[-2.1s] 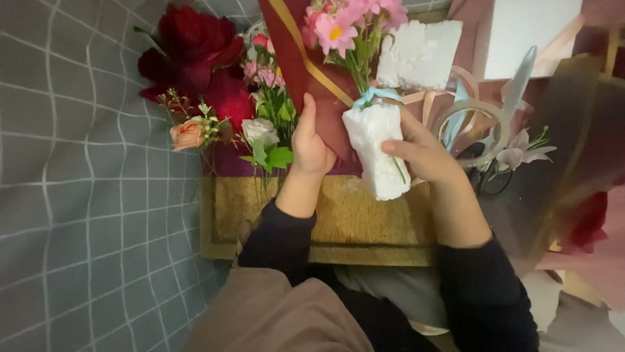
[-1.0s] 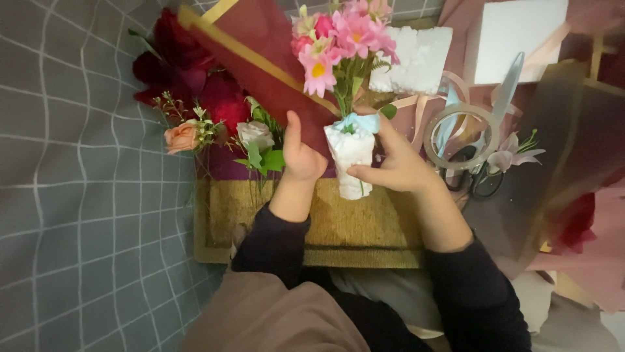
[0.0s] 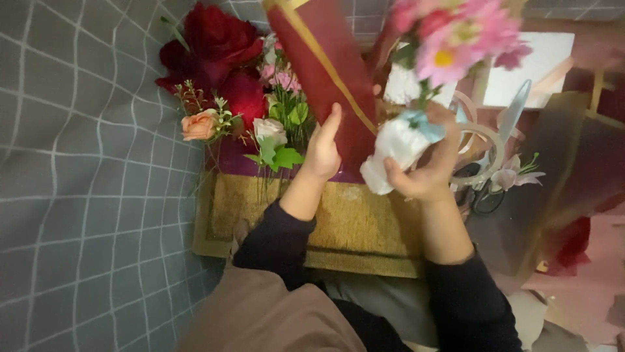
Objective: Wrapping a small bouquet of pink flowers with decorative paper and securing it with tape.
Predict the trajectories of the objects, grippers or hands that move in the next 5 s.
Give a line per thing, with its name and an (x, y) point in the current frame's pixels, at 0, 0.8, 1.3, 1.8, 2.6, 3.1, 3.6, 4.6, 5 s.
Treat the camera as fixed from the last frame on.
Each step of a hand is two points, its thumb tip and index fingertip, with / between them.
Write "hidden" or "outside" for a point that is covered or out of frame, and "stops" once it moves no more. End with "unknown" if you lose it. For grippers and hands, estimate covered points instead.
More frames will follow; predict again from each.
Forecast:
pink flower bouquet with white foam base: (422, 106) (371, 113) (370, 112) (376, 112) (368, 115) (365, 113) (390, 96) (408, 105) (409, 102)
maroon wrapping paper with gold trim: (330, 73) (315, 71) (311, 71) (313, 65) (295, 66) (303, 64) (314, 61) (363, 92) (358, 85)
left hand: (337, 105)/(352, 95) (312, 102)/(354, 93) (304, 100)/(334, 80) (329, 100)/(314, 78) (289, 84)/(297, 71) (303, 89)/(315, 70) (355, 119)/(345, 86) (365, 121)/(363, 94) (371, 132)/(362, 101)
right hand: (383, 160)/(431, 119) (360, 173)/(382, 109) (361, 160)/(382, 106) (370, 162)/(384, 114) (357, 172)/(372, 127) (356, 157)/(382, 114) (392, 136)/(404, 111) (410, 158)/(420, 124) (412, 150)/(422, 122)

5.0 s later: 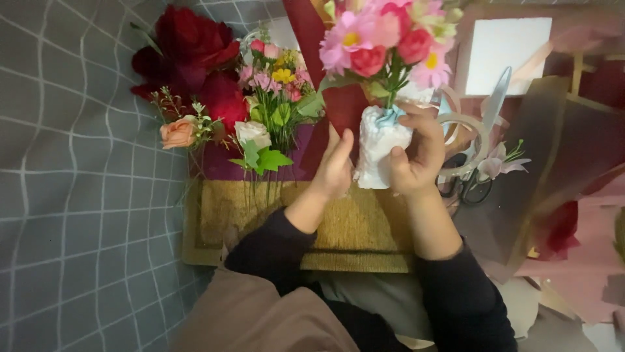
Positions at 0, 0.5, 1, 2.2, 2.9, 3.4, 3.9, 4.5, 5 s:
pink flower bouquet with white foam base: (388, 98) (377, 93) (379, 93) (357, 100) (363, 104) (382, 91) (375, 101) (359, 117) (357, 121)
maroon wrapping paper with gold trim: (337, 83) (330, 72) (322, 62) (311, 33) (310, 35) (335, 81) (338, 92) (379, 96) (377, 100)
left hand: (353, 130)/(343, 99) (383, 156)/(343, 95) (375, 148)/(335, 89) outside outside (312, 89)/(312, 66) (361, 152)/(334, 112) (366, 171)/(335, 131) (363, 164)/(326, 135)
right hand: (394, 147)/(403, 117) (391, 147)/(394, 94) (349, 175)/(370, 110) (353, 176)/(361, 112) (357, 176)/(363, 118) (364, 171)/(374, 112) (356, 169)/(366, 119) (371, 179)/(375, 125) (460, 131)/(463, 104)

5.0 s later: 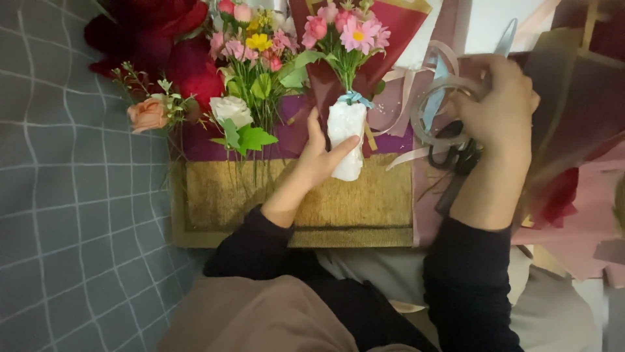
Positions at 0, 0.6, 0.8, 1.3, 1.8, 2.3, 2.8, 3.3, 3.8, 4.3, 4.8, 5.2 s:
maroon wrapping paper with gold trim: (369, 65) (367, 46) stops
roll of clear tape: (446, 111) (445, 116) (438, 110) (396, 110) (360, 120) (354, 126) (359, 130) (354, 122) (348, 120) (345, 103) (377, 75) (370, 93)
left hand: (355, 138)/(315, 107) (362, 98)/(333, 59) (352, 100)/(345, 77) (341, 118)/(368, 103) (317, 114)/(339, 111) (322, 126)/(344, 113) (340, 132)/(353, 115) (330, 125)/(342, 94) (319, 125)/(332, 105) (330, 117)/(336, 92) (340, 75)/(356, 53) (366, 100)/(370, 84)
right hand: (459, 96)/(465, 65) (459, 95)/(460, 78) (450, 97)/(457, 73) (449, 109)/(445, 97) (394, 137)/(382, 123) (381, 144)/(361, 140) (380, 137)/(365, 145) (389, 129)/(370, 135) (380, 123)/(365, 131) (383, 89)/(364, 87) (423, 81)/(390, 83) (392, 98)/(363, 101)

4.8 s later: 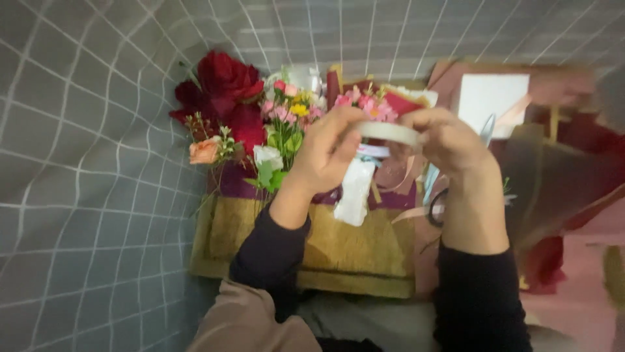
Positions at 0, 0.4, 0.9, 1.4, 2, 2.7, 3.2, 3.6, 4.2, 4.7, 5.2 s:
roll of clear tape: (385, 137) (379, 148) (380, 135) (374, 152) (368, 147) (370, 145) (366, 106) (357, 122) (356, 126) stops
left hand: (359, 134)/(371, 121) (377, 150)/(380, 140) (358, 149)/(364, 126) (363, 151)/(367, 139) (348, 135)/(361, 125) (349, 134)/(361, 125) (369, 143)/(368, 125) (377, 162)/(364, 87) (369, 151)/(368, 97) (368, 155)/(367, 96) (368, 158)/(365, 94)
right hand: (419, 146)/(394, 145) (395, 155)/(374, 156) (425, 137)/(401, 146) (391, 154)/(375, 161) (400, 165)/(362, 153) (399, 158)/(364, 148) (397, 100)/(369, 101) (362, 134)/(359, 144) (375, 147)/(357, 145) (373, 147)/(351, 139) (372, 147)/(357, 150)

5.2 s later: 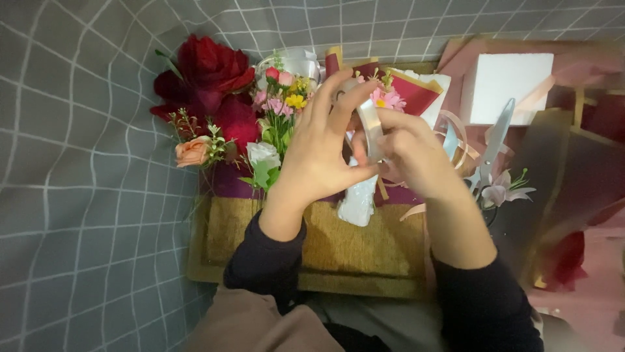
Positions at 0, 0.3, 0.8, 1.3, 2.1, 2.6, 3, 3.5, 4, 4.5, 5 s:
roll of clear tape: (363, 125) (357, 123) (354, 125) (347, 117) (433, 203) (421, 228) (410, 247) (410, 215) (403, 210) (382, 195) (362, 190)
black-handled scissors: (483, 171) (483, 171) (483, 171) (483, 171) (483, 171) (483, 171) (483, 171) (487, 171) (492, 166) (526, 170) (454, 178)
left hand: (376, 158)/(373, 86) (387, 165)/(365, 79) (381, 161)/(357, 78) (385, 141)/(335, 67) (459, 216)/(437, 165) (436, 220)/(445, 174) (435, 266)/(462, 177) (430, 241)/(440, 145) (423, 231)/(426, 132) (401, 209)/(395, 106) (378, 203)/(376, 102)
right hand: (383, 149)/(365, 151) (397, 121)/(390, 111) (391, 121)/(389, 118) (409, 161)/(408, 171) (515, 116)/(507, 127) (488, 124)/(486, 136) (470, 163)/(472, 177) (469, 192)/(489, 156) (470, 187)/(480, 144) (571, 234)/(528, 175) (492, 236)/(460, 200)

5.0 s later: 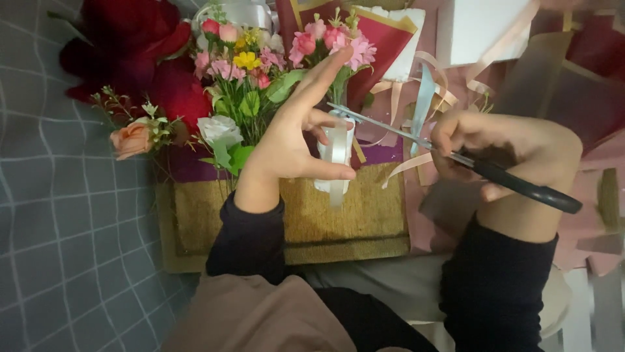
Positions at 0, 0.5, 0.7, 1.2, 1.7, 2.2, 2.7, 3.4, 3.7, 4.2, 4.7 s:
roll of clear tape: (338, 162) (336, 163) (333, 162) (331, 160) (334, 164) (327, 162) (323, 167) (327, 168) (328, 168) (326, 167) (419, 174)
black-handled scissors: (444, 153) (460, 153) (456, 154) (456, 153) (452, 154) (437, 153) (437, 154) (436, 156) (433, 157) (516, 145) (511, 114)
left hand: (357, 173)/(343, 54) (356, 179)/(344, 55) (354, 178)/(341, 56) (351, 176)/(336, 52) (353, 182)/(342, 55) (343, 182)/(333, 55) (339, 193)/(339, 66) (346, 190)/(345, 64) (349, 190)/(348, 64) (343, 193)/(332, 55) (437, 200)/(440, 78)
right hand: (481, 199)/(446, 162) (508, 197)/(459, 164) (497, 198)/(459, 167) (487, 195)/(457, 166) (493, 197)/(452, 164) (475, 196)/(439, 164) (480, 195)/(446, 165) (491, 199)/(440, 167) (471, 199)/(444, 169) (562, 201)/(522, 157) (480, 137)/(486, 106)

